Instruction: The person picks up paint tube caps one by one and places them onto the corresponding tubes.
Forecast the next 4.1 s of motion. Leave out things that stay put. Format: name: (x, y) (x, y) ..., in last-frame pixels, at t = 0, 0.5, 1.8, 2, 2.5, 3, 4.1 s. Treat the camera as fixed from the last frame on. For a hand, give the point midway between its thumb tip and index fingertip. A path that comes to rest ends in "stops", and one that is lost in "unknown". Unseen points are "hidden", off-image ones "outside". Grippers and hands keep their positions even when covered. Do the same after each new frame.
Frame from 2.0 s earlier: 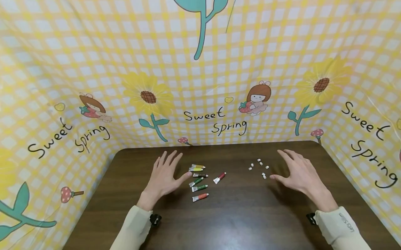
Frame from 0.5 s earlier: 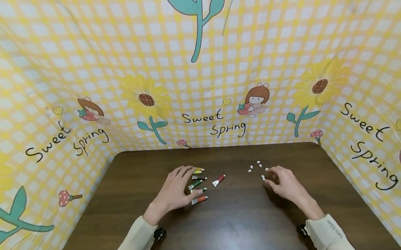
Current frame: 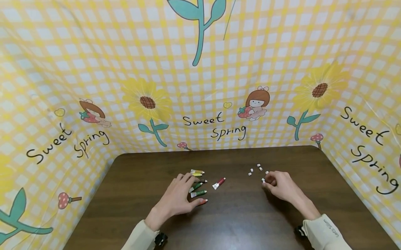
left hand: (195, 189) (195, 196) (195, 201) (196, 202) (196, 202) (195, 203) (196, 199)

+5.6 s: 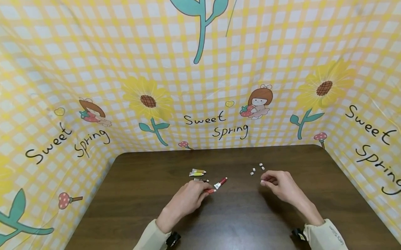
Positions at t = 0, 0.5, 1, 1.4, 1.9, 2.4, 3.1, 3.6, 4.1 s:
orange paint tube: (210, 191) (211, 191) (213, 191) (214, 191) (215, 190) (217, 189) (219, 190) (220, 192) (222, 194)
small white cap: (262, 182) (258, 183) (256, 183) (254, 184) (250, 184) (247, 186) (243, 188) (241, 191) (238, 193)
left hand: (205, 191) (206, 192) (208, 192) (208, 191) (210, 190) (211, 189) (213, 190) (215, 192) (218, 193)
right hand: (253, 181) (250, 182) (248, 183) (245, 184) (242, 185) (239, 186) (235, 188) (233, 190) (230, 192)

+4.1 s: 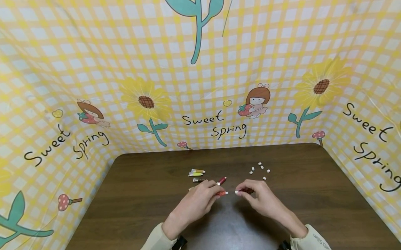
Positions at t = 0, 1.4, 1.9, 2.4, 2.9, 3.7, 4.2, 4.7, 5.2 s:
small white cap: (237, 192) (228, 190) stops
right hand: (229, 192) (221, 190) (221, 190) (220, 190) (220, 190) (220, 191) (224, 192) (224, 192) (221, 190)

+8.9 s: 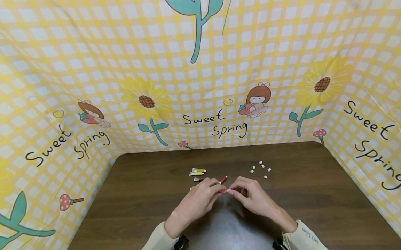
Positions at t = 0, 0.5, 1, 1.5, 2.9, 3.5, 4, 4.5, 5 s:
orange paint tube: (224, 191) (224, 191) (224, 191) (224, 190) (224, 191) (229, 195) (235, 202) (238, 211) (241, 213)
small white cap: (229, 191) (229, 190) (229, 191) (229, 190) (230, 191) (235, 193) (240, 201) (244, 210) (246, 213)
left hand: (218, 191) (217, 191) (217, 191) (217, 191) (219, 191) (223, 194) (229, 202) (232, 209) (235, 213)
right hand: (221, 191) (221, 191) (221, 191) (221, 190) (222, 191) (227, 193) (234, 190) (240, 188) (246, 185)

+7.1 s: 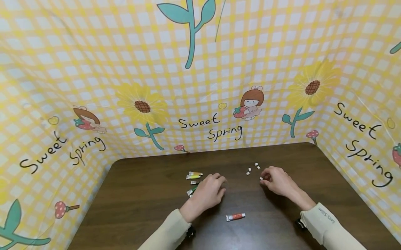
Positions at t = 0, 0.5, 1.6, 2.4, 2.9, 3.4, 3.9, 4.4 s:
small white cap: (261, 178) (261, 178) (261, 178) (259, 179) (257, 179) (255, 179) (252, 179) (250, 178)
right hand: (253, 179) (253, 179) (253, 178) (251, 178) (250, 178) (247, 179) (244, 179) (242, 178)

